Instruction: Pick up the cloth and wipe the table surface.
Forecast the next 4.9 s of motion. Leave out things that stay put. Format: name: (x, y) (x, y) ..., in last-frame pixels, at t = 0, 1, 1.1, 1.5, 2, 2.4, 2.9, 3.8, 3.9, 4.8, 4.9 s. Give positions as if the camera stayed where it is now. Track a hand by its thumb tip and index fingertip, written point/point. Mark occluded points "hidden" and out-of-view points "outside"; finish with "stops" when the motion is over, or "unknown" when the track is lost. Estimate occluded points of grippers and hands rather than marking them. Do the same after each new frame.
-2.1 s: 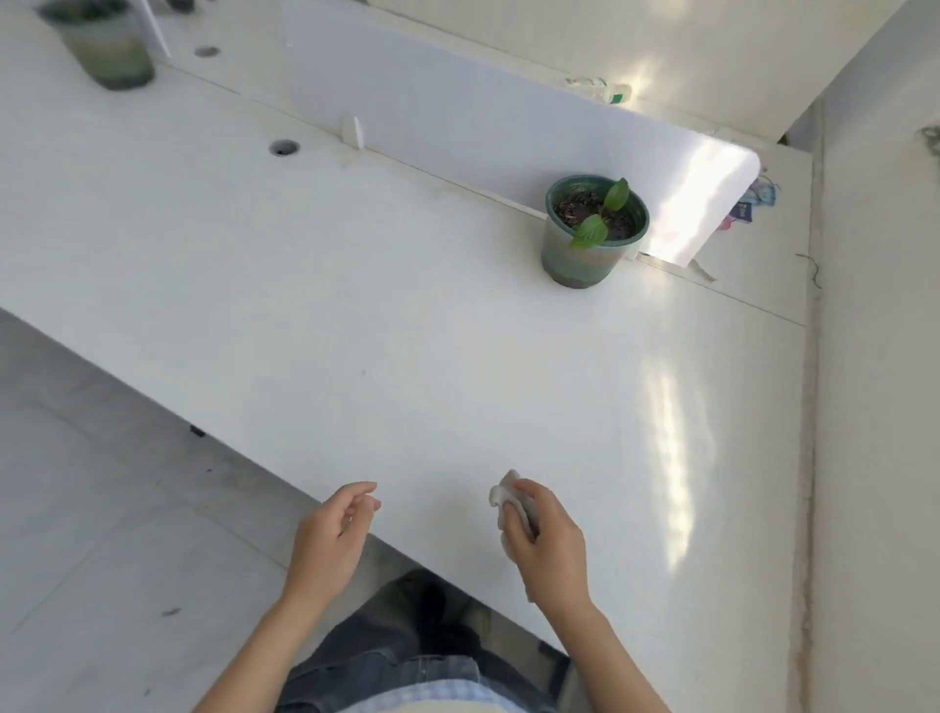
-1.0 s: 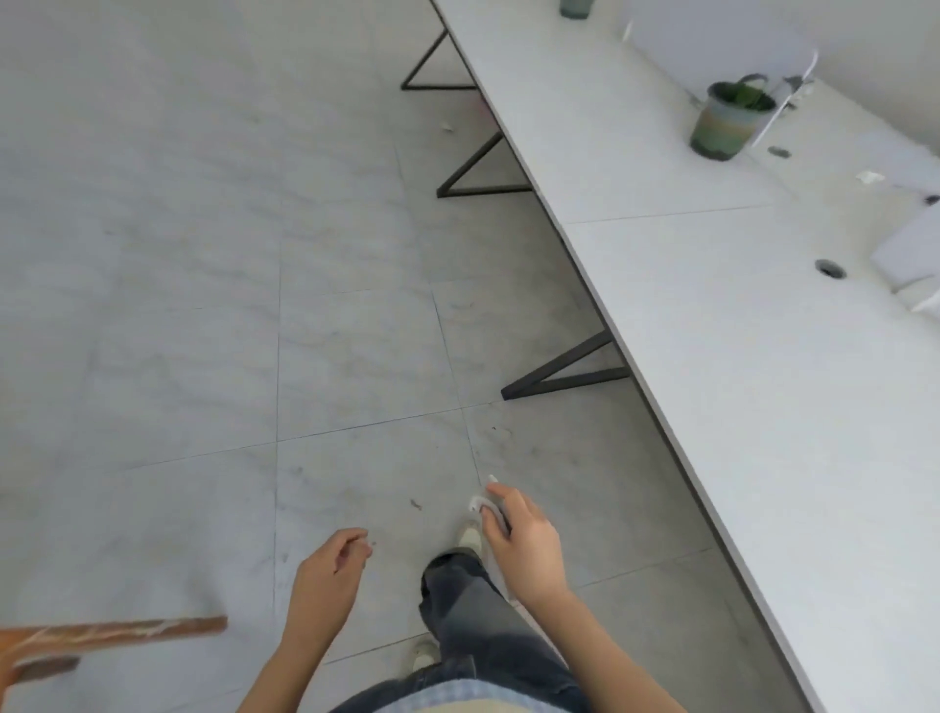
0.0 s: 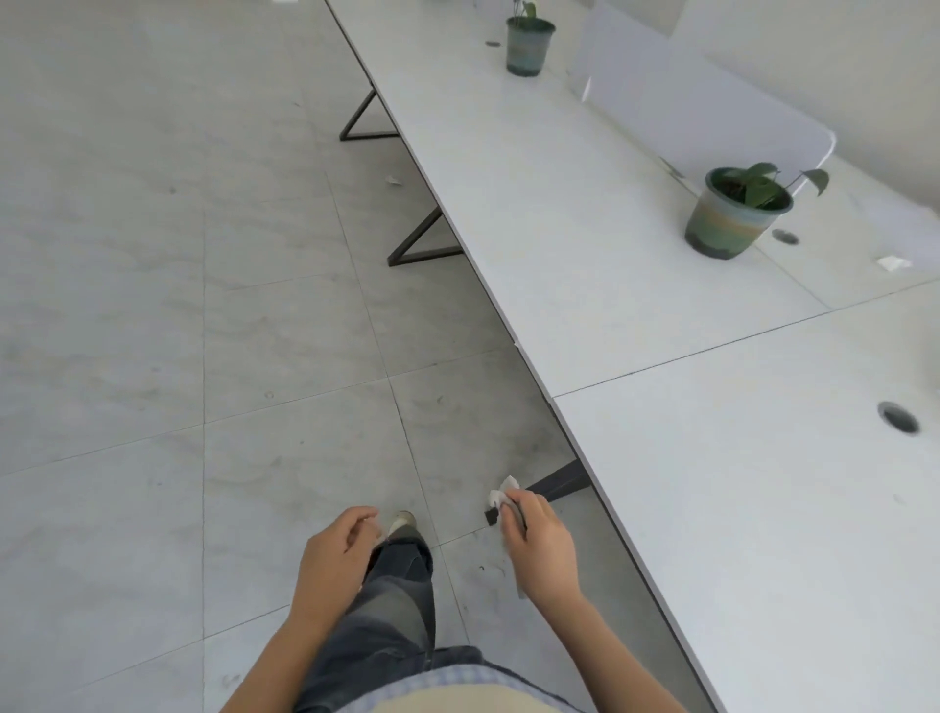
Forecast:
gray cleaning cloth: (505, 501) (503, 249) (513, 233) (662, 240) (649, 227) (664, 199) (658, 232) (668, 209) (668, 208) (615, 224) (600, 212)
left hand: (373, 519)/(383, 512) (416, 260)/(423, 262) (426, 248)/(432, 252) (520, 193)/(522, 193) (532, 203)/(526, 205) (531, 203)/(531, 194) stops
right hand: (505, 503)/(503, 497) (509, 244)/(501, 243) (519, 230)/(509, 225) (678, 223)/(678, 238) (621, 208)/(647, 231) (639, 187)/(663, 191) (627, 221)/(649, 240) (650, 200)/(673, 201) (647, 200)/(669, 200) (607, 214)/(607, 227) (601, 209)/(598, 212)

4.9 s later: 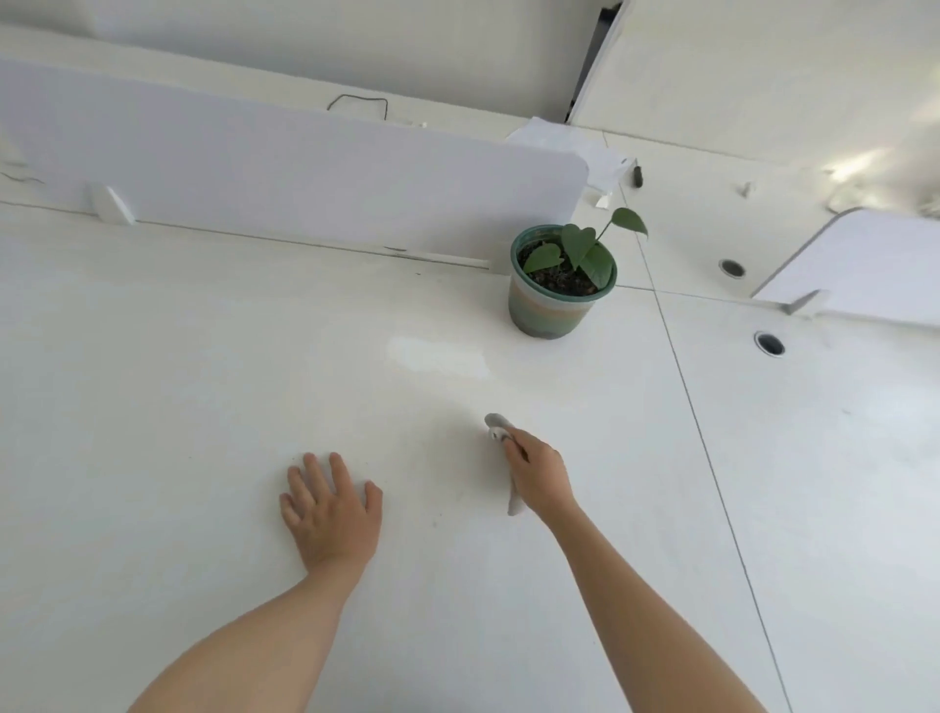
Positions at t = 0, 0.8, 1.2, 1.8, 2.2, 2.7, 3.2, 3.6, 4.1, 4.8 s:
gray cleaning cloth: (502, 438) outside outside outside outside outside outside outside outside outside
left hand: (364, 487)/(331, 464) outside outside outside outside outside outside outside outside outside
right hand: (509, 439)/(488, 433) outside/(588, 706) outside outside outside outside outside outside outside outside

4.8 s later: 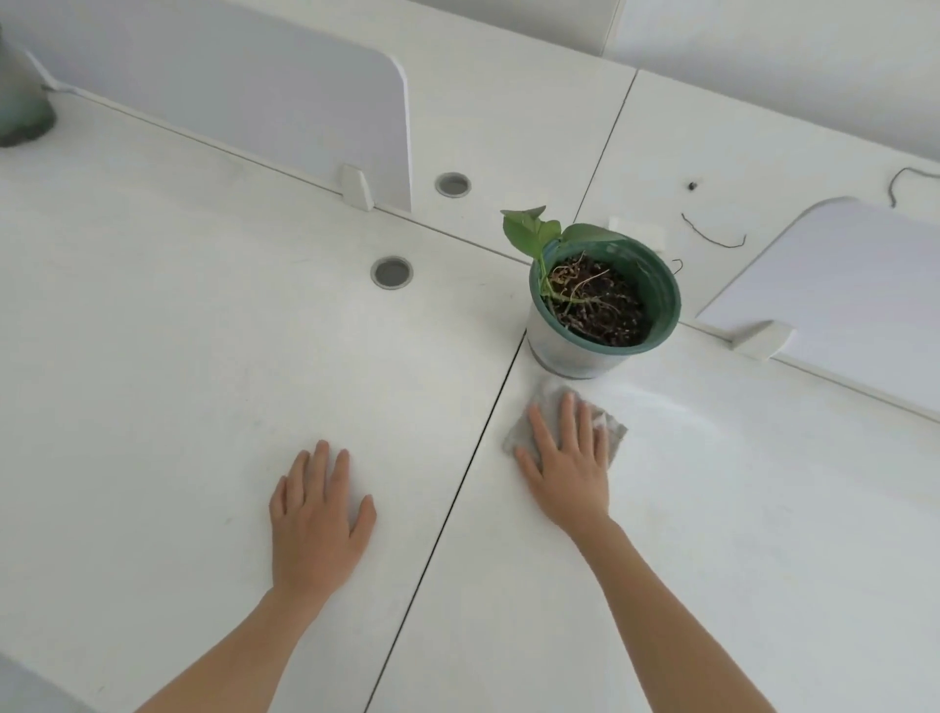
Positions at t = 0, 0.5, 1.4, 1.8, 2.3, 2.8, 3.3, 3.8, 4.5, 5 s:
gray cleaning cloth: (566, 425) (467, 353) (608, 470) (533, 580) outside outside outside outside outside outside
left hand: (360, 501)/(339, 473) (360, 497)/(337, 463) (367, 499)/(345, 468) (246, 554)/(248, 507) outside outside outside outside outside outside
right hand: (518, 447)/(532, 413) (432, 380)/(443, 340) (569, 487)/(575, 455) (546, 608)/(525, 592) outside outside outside outside outside outside

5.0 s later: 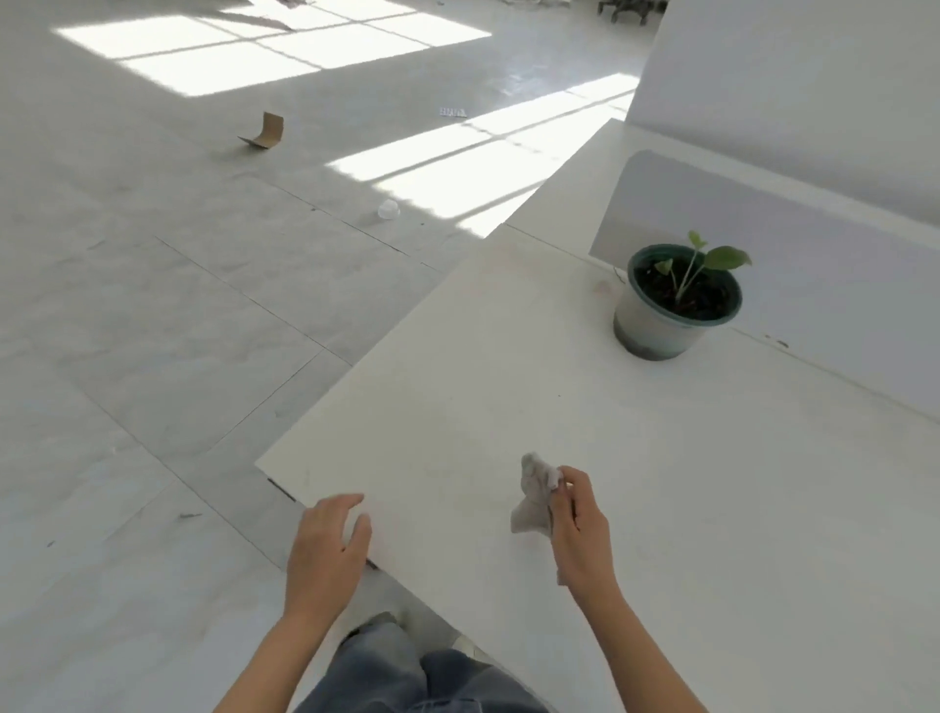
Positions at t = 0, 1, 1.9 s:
gray cleaning cloth: (536, 495) (612, 388) (720, 410)
left hand: (360, 514)/(362, 496) (435, 343)/(409, 322) (435, 353)/(411, 339)
right hand: (560, 480)/(542, 475) (574, 381)/(593, 369) (679, 414)/(700, 395)

